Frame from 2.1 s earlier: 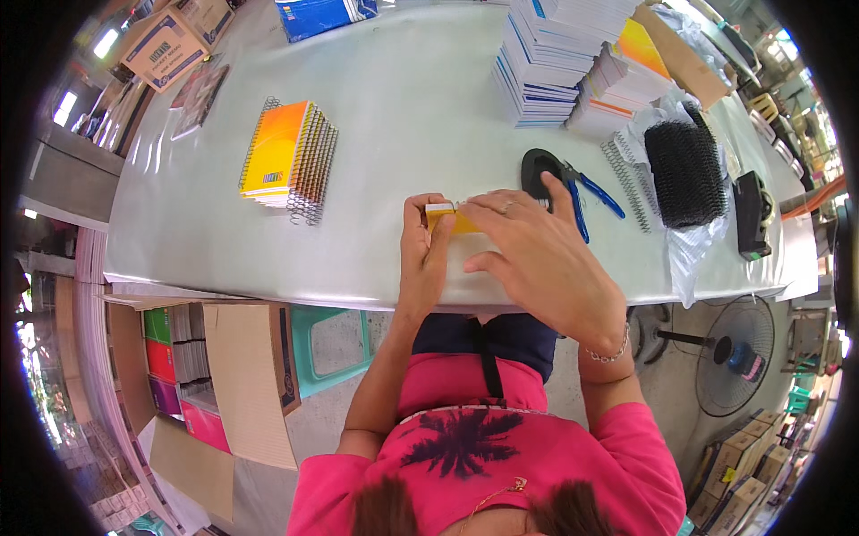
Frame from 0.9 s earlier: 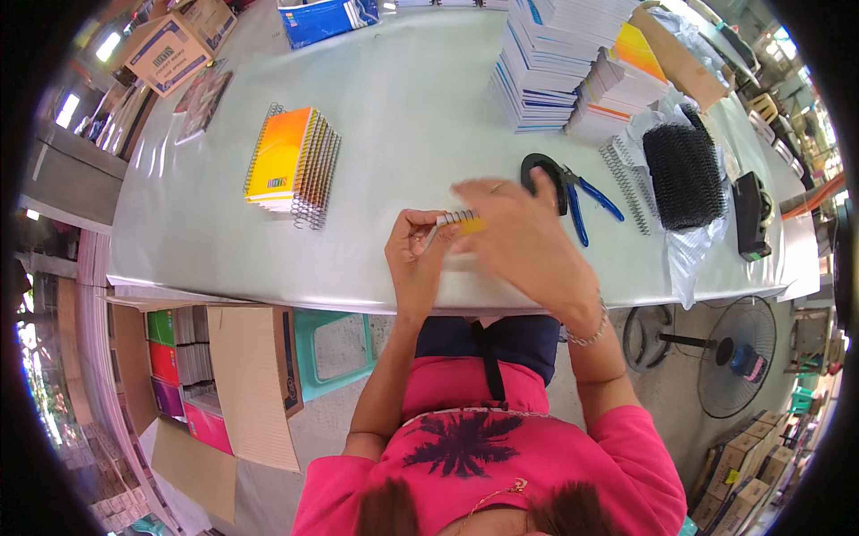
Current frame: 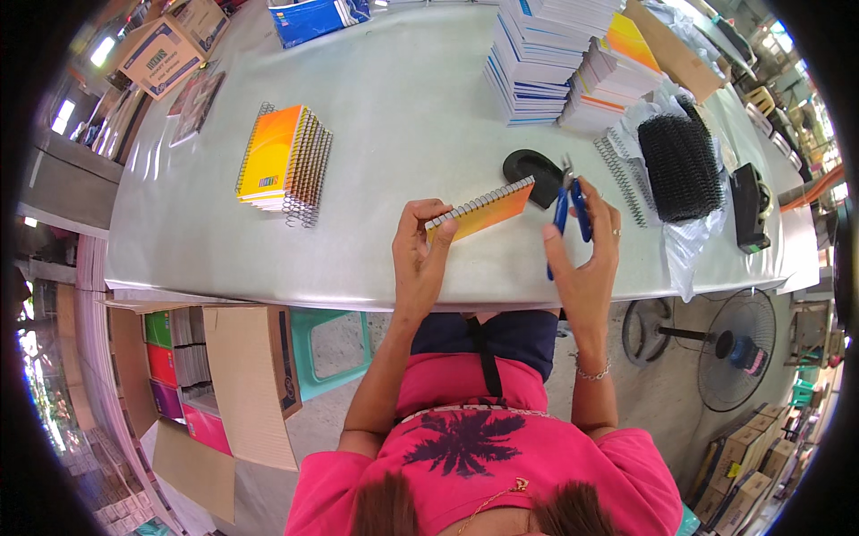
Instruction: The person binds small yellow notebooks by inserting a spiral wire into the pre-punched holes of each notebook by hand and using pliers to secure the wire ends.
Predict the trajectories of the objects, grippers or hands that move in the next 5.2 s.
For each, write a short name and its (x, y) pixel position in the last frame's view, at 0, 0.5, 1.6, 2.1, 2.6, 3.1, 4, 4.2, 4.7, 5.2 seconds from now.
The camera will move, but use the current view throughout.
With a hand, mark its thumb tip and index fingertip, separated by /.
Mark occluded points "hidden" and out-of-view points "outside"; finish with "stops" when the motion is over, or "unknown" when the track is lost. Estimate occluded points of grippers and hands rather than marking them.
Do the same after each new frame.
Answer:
yellow spiral notebook: (485, 212) (492, 213) (237, 121) (270, 146) (270, 149) (275, 145) (262, 150) stops
blue-handled pliers: (570, 204) (474, 260) (603, 183) (597, 182) (599, 183) (598, 181) (598, 183) (597, 183) (607, 193) (607, 193)
left hand: (453, 223)/(447, 206) (450, 228)/(451, 209) (185, 97)/(207, 73) (305, 99)/(310, 92) (314, 136)/(292, 99) (330, 142)/(290, 98) (323, 146)/(288, 96) (327, 142)/(286, 98) (334, 101)/(295, 52) (477, 168)/(480, 102)
right hand: (546, 231)/(578, 183) (470, 295)/(481, 238) (596, 198)/(612, 176) (593, 197)/(605, 175) (594, 197)/(607, 176) (593, 197)/(606, 176) (593, 197)/(607, 177) (591, 197)/(605, 177) (619, 187)/(626, 173) (669, 74)/(670, 63)

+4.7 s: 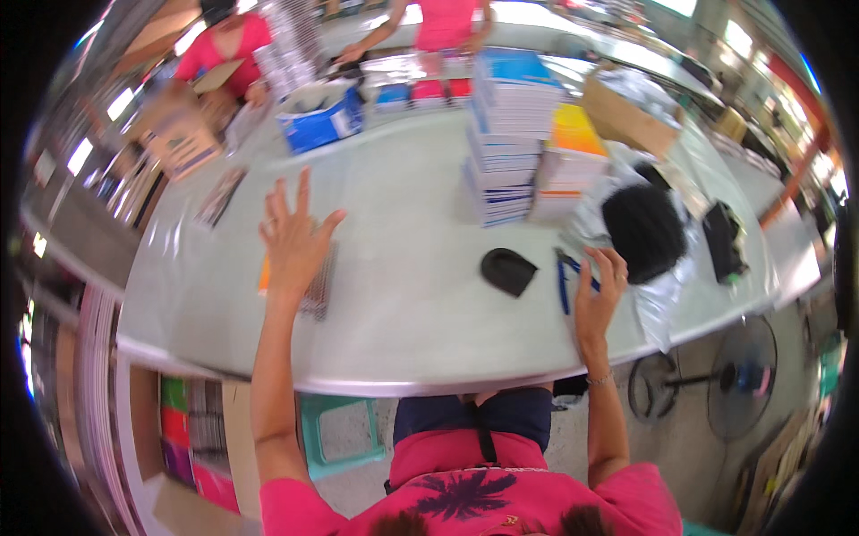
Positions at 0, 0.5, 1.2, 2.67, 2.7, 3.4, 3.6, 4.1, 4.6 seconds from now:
yellow notebook: (576, 130) (576, 130) (560, 127) (478, 299) (474, 299) (495, 301) (498, 298) (494, 299) (451, 297)
black spiral wire: hidden hidden hidden hidden hidden hidden hidden (687, 232) (653, 245)
left hand: (338, 214)/(304, 169) (459, 268)/(457, 210) (424, 263)/(427, 228) (463, 312)/(484, 289) (463, 312)/(485, 289) (542, 311)/(507, 288) (542, 304)/(509, 287) (537, 303)/(512, 289) (493, 295)/(472, 288)
right hand: (585, 265)/(589, 251) (619, 147)/(620, 136) (575, 132)/(579, 139) (655, 212)/(659, 206) (663, 210)/(668, 204) (671, 230)/(673, 222) (672, 232)/(674, 226) (682, 229)/(686, 229) (639, 224)/(641, 213)

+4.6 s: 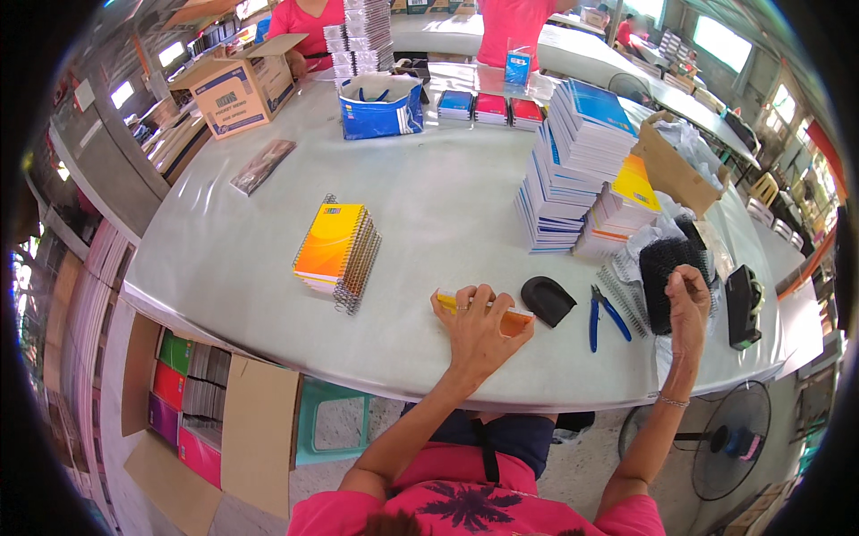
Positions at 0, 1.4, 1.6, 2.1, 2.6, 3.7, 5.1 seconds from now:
black spiral wire: (682, 297) (573, 322) (574, 326) (574, 323) stops
left hand: (526, 319)/(509, 309) (529, 319)/(520, 306) (531, 318)/(521, 306) (531, 321)/(519, 307) (527, 320)/(519, 307) (529, 322)/(527, 299) (519, 317)/(524, 293)
right hand: (673, 275)/(676, 265) (545, 318)/(540, 307) (548, 313)/(544, 301) (549, 309)/(542, 305) (548, 317)/(541, 308) (545, 320)/(543, 310) (527, 311)/(528, 305)

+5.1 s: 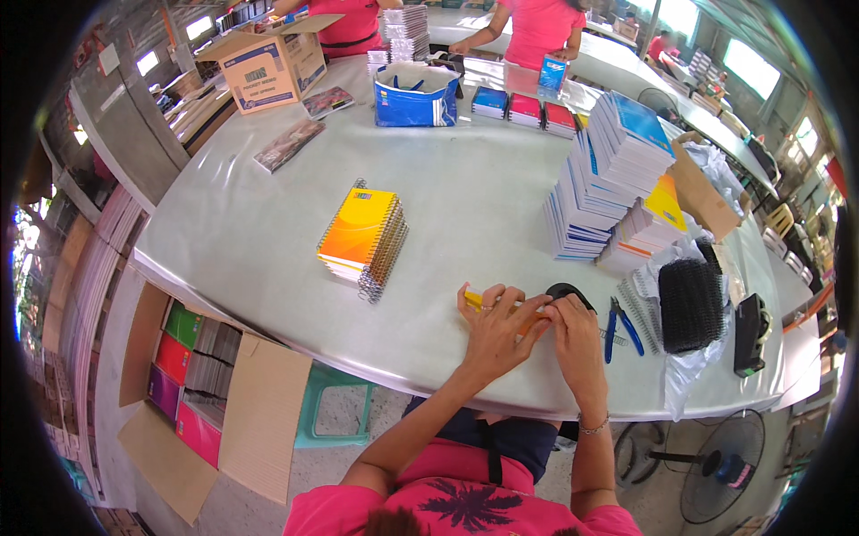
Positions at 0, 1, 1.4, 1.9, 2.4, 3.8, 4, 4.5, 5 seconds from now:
black rounded pad: (569, 297) (569, 297) (569, 297) (569, 297) (565, 310) (551, 326) (543, 336) (570, 350) (547, 335)
yellow notebook: (510, 311) (513, 312) (519, 315) (511, 325) (497, 325) (502, 329) stops
black spiral wire: (591, 328) (573, 328) (587, 332) (576, 340) (558, 357) (559, 373) stops
left hand: (540, 322)/(547, 298) (539, 324)/(545, 298) (527, 315)/(518, 276) (513, 323)/(496, 294) (505, 330)/(489, 296) (509, 337)/(492, 300) (507, 338)/(491, 301) stops
right hand: (549, 317)/(550, 310) (544, 311)/(548, 314) (548, 313)/(554, 309) (540, 323)/(537, 319) (555, 338)/(572, 291) (551, 345)/(544, 325) (547, 355)/(538, 334) (602, 375)/(565, 348) (540, 357)/(545, 335)

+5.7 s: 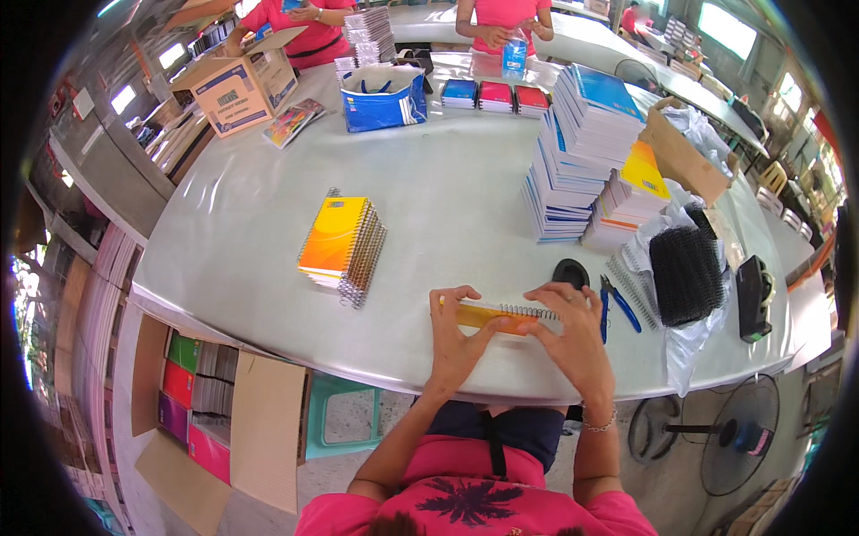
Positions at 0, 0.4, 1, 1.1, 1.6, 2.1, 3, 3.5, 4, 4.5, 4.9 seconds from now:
left hand: (504, 319)/(474, 297) (502, 319)/(481, 302) (500, 319)/(481, 301) (500, 319)/(481, 302) (499, 318)/(459, 287) (496, 317)/(468, 303) (504, 325)/(478, 311) (504, 327)/(478, 313) (499, 322)/(480, 308) (493, 319)/(480, 303) (479, 320)/(475, 307)
right hand: (530, 323)/(532, 297) (524, 319)/(520, 308) (521, 315)/(518, 311) (521, 314)/(518, 311) (513, 315)/(512, 312) (510, 316)/(508, 308) (506, 338)/(505, 309) (512, 346)/(514, 320) (511, 323)/(512, 308) (511, 317)/(506, 309) (509, 316)/(505, 308)

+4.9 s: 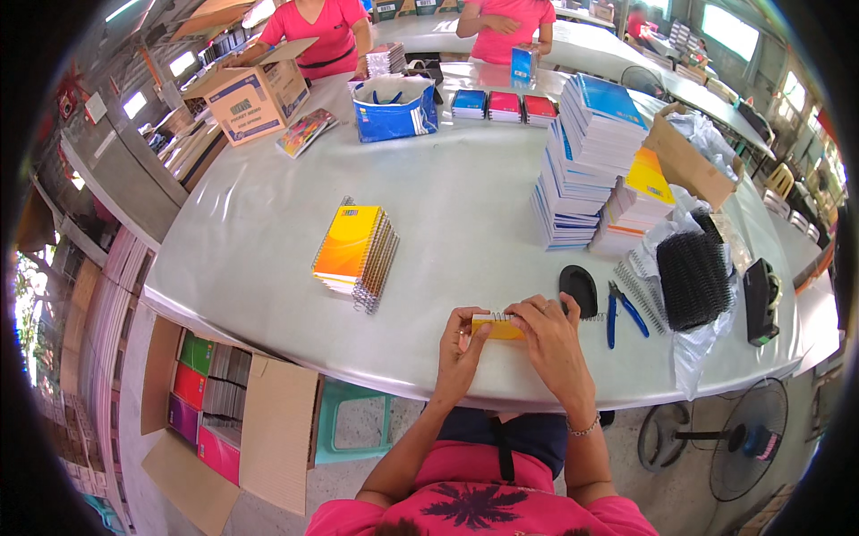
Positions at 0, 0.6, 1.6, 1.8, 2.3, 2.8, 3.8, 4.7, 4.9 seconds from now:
yellow notebook: (513, 327) (510, 326) (513, 328) (512, 330) (513, 332) (510, 331) (504, 298) (512, 306) (511, 304)
black spiral wire: (545, 318) (544, 309) (532, 315) (532, 317) (534, 318) (546, 325) (511, 292) (522, 300) (520, 297)
left hand: (489, 326)/(485, 313) (484, 330)/(481, 317) (486, 331)/(485, 320) (486, 333)/(486, 321) (488, 331)/(485, 319) (491, 334)/(486, 324) (492, 301)/(485, 287) stops
right hand: (518, 322)/(514, 314) (513, 319)/(509, 310) (502, 324)/(502, 317) (502, 327)/(502, 316) (501, 322)/(499, 318) (497, 343)/(503, 321) (508, 304)/(507, 281) (502, 308)/(506, 269) (507, 305)/(509, 267)

